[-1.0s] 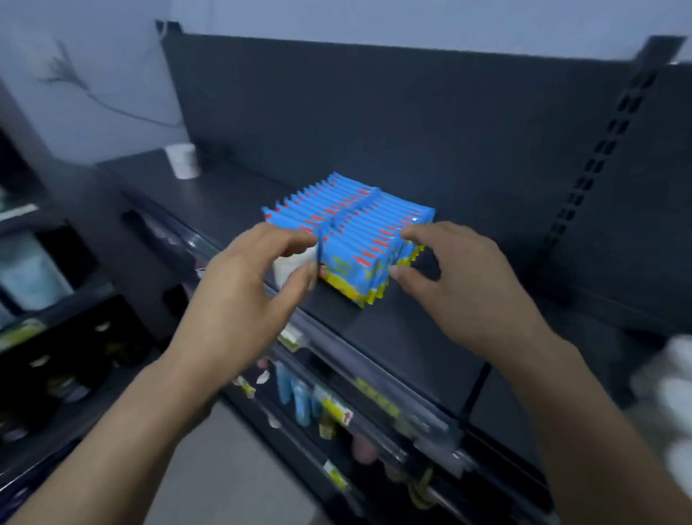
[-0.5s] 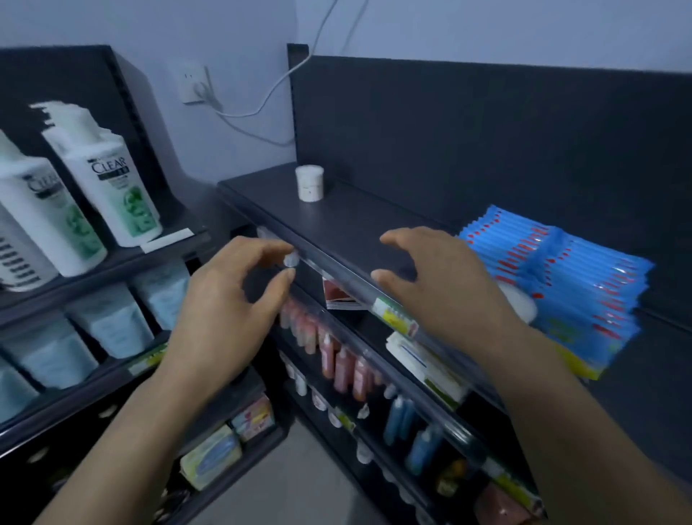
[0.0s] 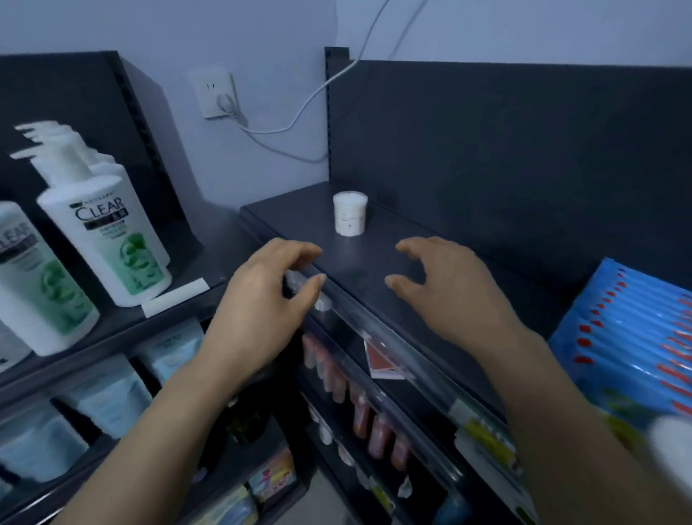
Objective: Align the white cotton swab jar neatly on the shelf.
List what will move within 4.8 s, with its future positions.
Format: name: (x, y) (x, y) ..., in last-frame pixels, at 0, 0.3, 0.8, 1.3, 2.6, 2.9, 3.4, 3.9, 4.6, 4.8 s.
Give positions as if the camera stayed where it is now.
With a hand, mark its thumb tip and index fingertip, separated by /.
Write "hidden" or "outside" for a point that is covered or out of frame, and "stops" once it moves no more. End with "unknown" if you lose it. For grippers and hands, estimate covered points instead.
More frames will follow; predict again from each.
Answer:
white cotton swab jar: (349, 213) (349, 213) (354, 210) (401, 208) outside outside hidden hidden hidden hidden
white cotton swab jar: (673, 455) (673, 455) (673, 455) (673, 455) outside outside hidden hidden hidden hidden
left hand: (323, 275)/(323, 251) (338, 228)/(338, 212) (371, 212)/(352, 187) (408, 193)/(403, 185) outside outside unknown
right hand: (387, 272)/(394, 238) (389, 233)/(399, 211) (419, 211)/(438, 193) (451, 222)/(473, 206) outside unknown

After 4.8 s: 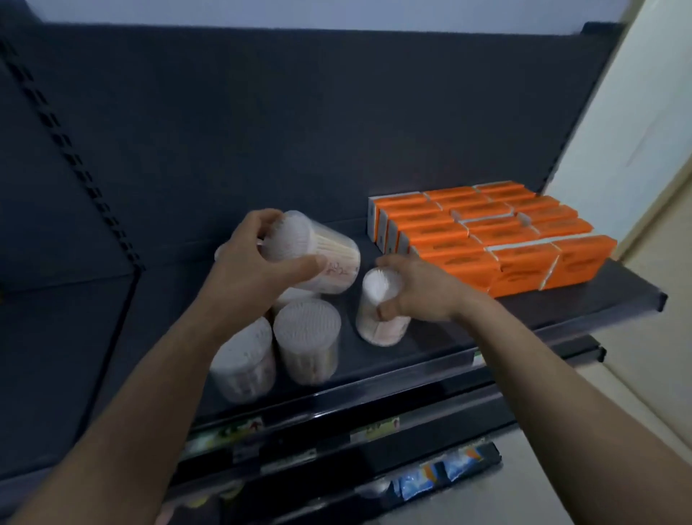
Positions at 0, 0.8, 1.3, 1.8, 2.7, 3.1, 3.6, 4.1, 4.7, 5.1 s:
white cotton swab jar: (313, 253) (346, 232) (353, 260) (351, 266) hidden hidden hidden hidden hidden hidden
white cotton swab jar: (383, 307) (366, 319) (366, 319) (366, 319) hidden hidden hidden hidden hidden hidden
left hand: (322, 254)/(291, 209) (362, 232)/(337, 184) (372, 268)/(349, 232) (310, 214)/(305, 199) outside outside outside outside outside outside
right hand: (371, 314)/(373, 255) (388, 261)/(389, 255) (400, 233)/(395, 231) (357, 225)/(353, 215) outside outside outside outside outside outside

